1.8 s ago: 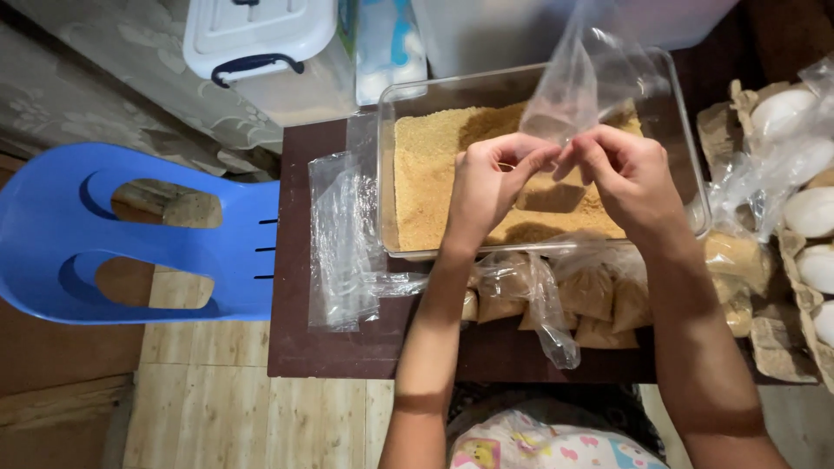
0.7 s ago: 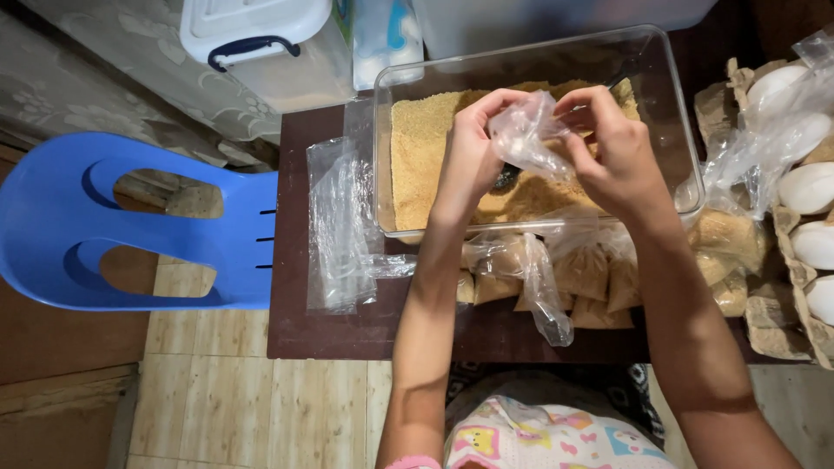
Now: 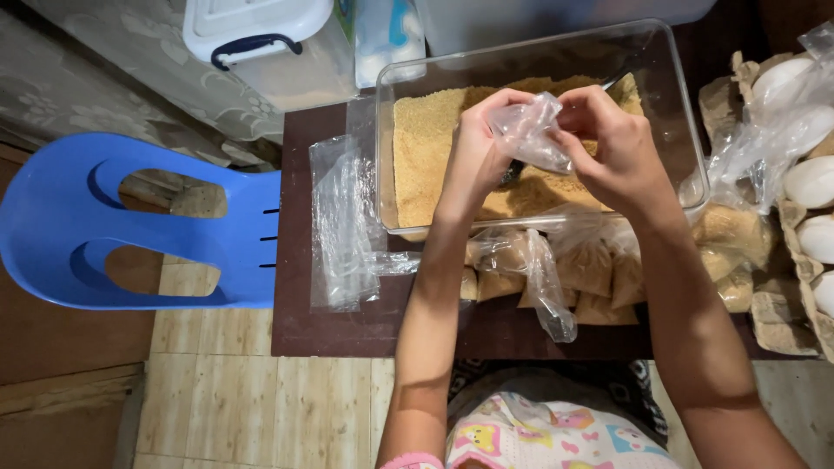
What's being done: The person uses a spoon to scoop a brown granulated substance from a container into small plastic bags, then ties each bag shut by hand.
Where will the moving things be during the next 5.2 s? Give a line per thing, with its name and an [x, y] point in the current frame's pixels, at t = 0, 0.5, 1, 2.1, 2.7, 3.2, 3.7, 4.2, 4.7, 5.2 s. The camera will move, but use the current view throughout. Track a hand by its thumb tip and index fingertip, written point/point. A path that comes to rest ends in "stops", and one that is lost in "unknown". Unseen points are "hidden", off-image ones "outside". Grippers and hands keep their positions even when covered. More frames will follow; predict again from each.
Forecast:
small plastic bag of brown granules: [537, 156] [533, 155] [537, 157] [538, 157] [538, 155] [543, 167] [539, 167] [549, 153] [547, 138] [547, 142]
left hand: [547, 116]/[547, 115] [539, 101]/[537, 106] [547, 117]/[540, 115] [546, 110]/[547, 118] [546, 112]/[546, 114] [553, 111]/[557, 107] [550, 145]/[552, 103] [569, 128]/[562, 130] [540, 108]/[543, 110] [545, 120]/[548, 114]
right hand: [550, 132]/[551, 111] [542, 143]/[551, 125] [553, 132]/[552, 112] [559, 129]/[563, 116] [573, 139]/[550, 123] [557, 132]/[563, 105] [552, 128]/[549, 123] [573, 115]/[566, 112] [574, 119]/[569, 91] [573, 102]/[590, 101]

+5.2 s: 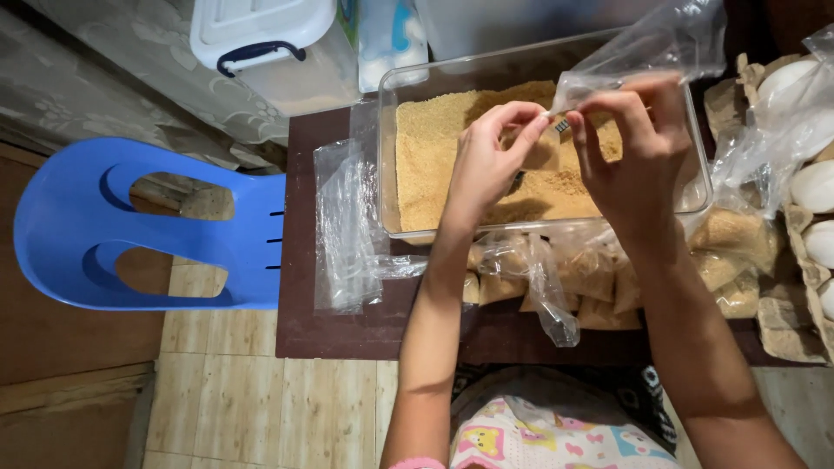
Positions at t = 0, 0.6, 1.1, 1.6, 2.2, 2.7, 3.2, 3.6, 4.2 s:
small plastic bag of brown granules: [547, 146] [550, 149] [562, 165] [600, 118] [589, 108] [574, 113] [554, 112] [552, 118] [567, 155]
left hand: [545, 124]/[548, 117] [555, 128]/[555, 124] [554, 132]/[567, 118] [543, 101]/[548, 81] [539, 95]/[539, 76] [532, 95]/[530, 76] [533, 92]/[523, 81] [542, 103]/[532, 92] [563, 137]/[557, 126]
right hand: [573, 106]/[590, 105] [569, 112]/[572, 107] [575, 122]/[564, 142] [591, 131]/[574, 138] [569, 136]/[552, 112] [544, 130]/[553, 150] [523, 146]/[542, 178] [543, 133]/[563, 131] [591, 96]/[584, 121]

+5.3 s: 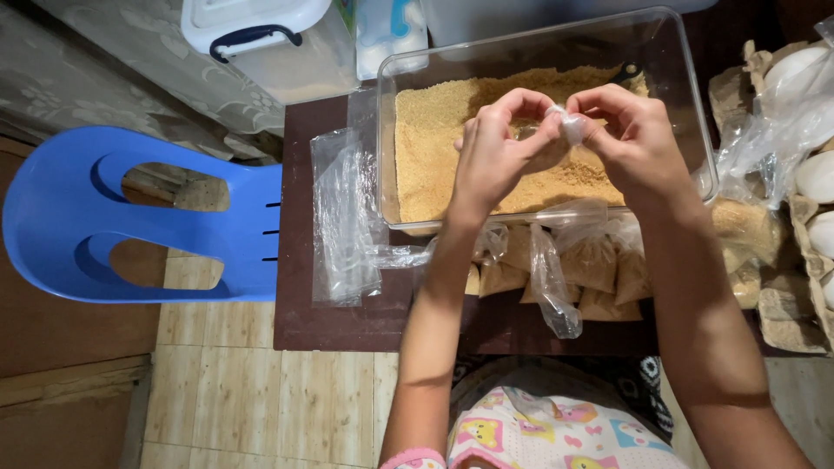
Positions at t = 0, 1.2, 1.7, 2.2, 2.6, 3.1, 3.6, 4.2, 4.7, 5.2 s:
small plastic bag of brown granules: [555, 143] [544, 155] [551, 158] [556, 163] [537, 164] [529, 166] [539, 161] [542, 161] [555, 162] [546, 160]
left hand: [563, 119]/[558, 112] [568, 131]/[559, 108] [557, 122]/[561, 114] [564, 129]/[572, 104] [550, 132]/[555, 117] [553, 130]/[546, 124] [565, 135]/[564, 117] [553, 118]/[553, 116] [554, 131]/[567, 120] [546, 116]/[553, 101]
right hand: [561, 122]/[561, 116] [553, 122]/[563, 106] [565, 119]/[568, 114] [566, 116]/[574, 104] [557, 128]/[559, 120] [541, 139]/[553, 114] [552, 123]/[568, 112] [554, 126]/[562, 109] [586, 116]/[588, 98] [563, 114]/[561, 102]

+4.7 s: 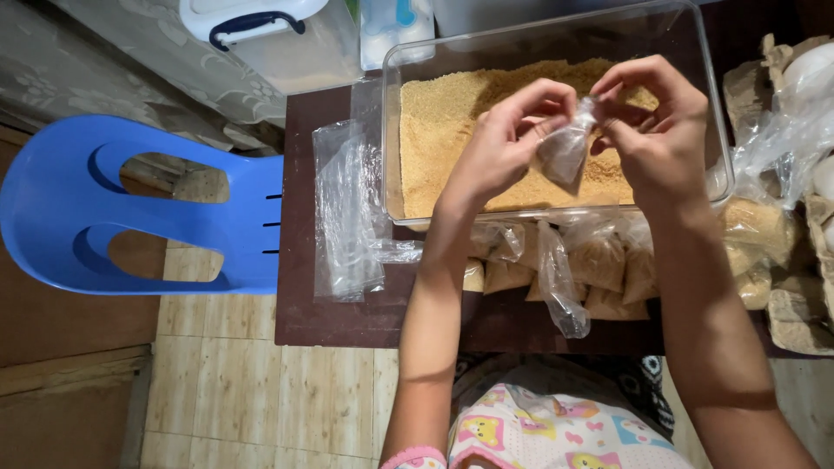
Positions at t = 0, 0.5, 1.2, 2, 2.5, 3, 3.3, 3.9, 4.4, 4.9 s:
left hand: [565, 124]/[578, 113] [557, 109]/[565, 93] [551, 113]/[567, 104] [560, 132]/[584, 113] [542, 119]/[565, 101] [592, 126]/[590, 124] [590, 136]/[578, 104] [595, 149]/[597, 150] [581, 133]/[594, 130] [583, 139]/[598, 127]
right hand: [597, 109]/[600, 89] [574, 107]/[573, 94] [583, 111]/[580, 78] [599, 87]/[596, 100] [617, 76]/[598, 74] [596, 92]/[589, 103] [577, 110]/[574, 110] [598, 93]/[592, 96] [580, 109]/[578, 118] [612, 87]/[606, 102]

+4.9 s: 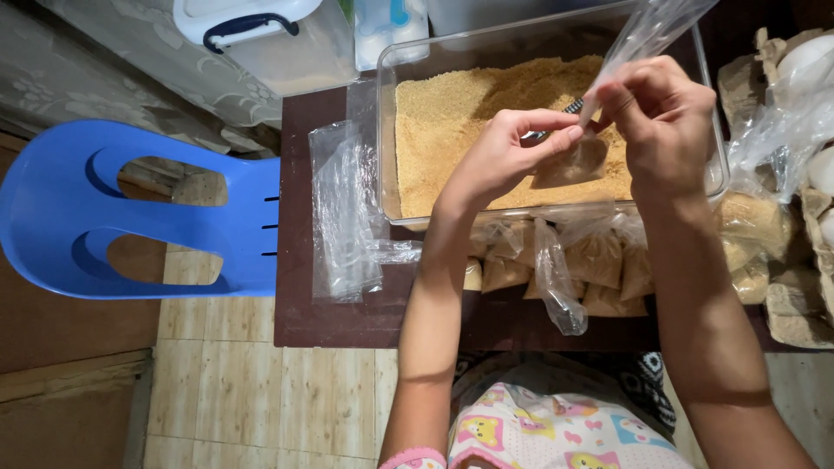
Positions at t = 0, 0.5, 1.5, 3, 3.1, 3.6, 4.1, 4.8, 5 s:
small plastic bag of brown granules: [572, 159] [565, 156] [566, 166] [568, 158] [570, 155] [569, 145] [684, 149] [760, 180] [765, 183]
left hand: [576, 137]/[591, 125] [565, 128]/[582, 119] [579, 135]/[597, 136] [581, 130]/[593, 137] [582, 127]/[597, 129] [550, 110]/[559, 103] [596, 124]/[611, 73] [646, 139]/[653, 127] [644, 134]/[654, 125]
right hand: [603, 84]/[599, 100] [566, 108]/[572, 106] [579, 99]/[582, 113] [592, 86]/[598, 91] [598, 80]/[600, 88] [592, 93]/[592, 90] [734, 76]/[730, 85] [780, 135]/[803, 133] [790, 138]/[821, 104]

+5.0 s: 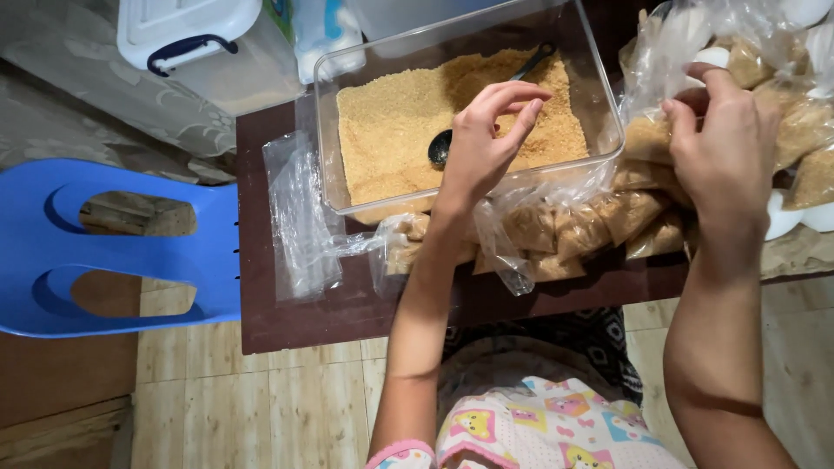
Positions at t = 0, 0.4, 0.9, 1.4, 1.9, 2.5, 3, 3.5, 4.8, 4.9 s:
small plastic bag of brown granules: [648, 137] [648, 137] [648, 137] [660, 136] [715, 117] [711, 91] [684, 67] [677, 51] [677, 84] [679, 86]
small plastic bag of brown granules: [800, 130] [800, 130] [800, 130] [800, 130] [800, 130] [800, 130] [800, 130] [800, 130] [790, 81] [786, 80]
left hand: [540, 106]/[550, 98] [535, 100]/[537, 134] [542, 106]/[542, 109] [651, 145]/[640, 88] [723, 112]/[706, 89] [701, 82]/[697, 65] [678, 56]/[674, 35] [673, 34]/[663, 25] [655, 78]/[660, 53] [658, 84]/[667, 57]
right hand: [669, 99]/[688, 68] [702, 89]/[703, 53] [651, 126]/[681, 87] [671, 97]/[679, 102] outside outside outside outside [818, 65]/[818, 37] [808, 85]/[819, 63]

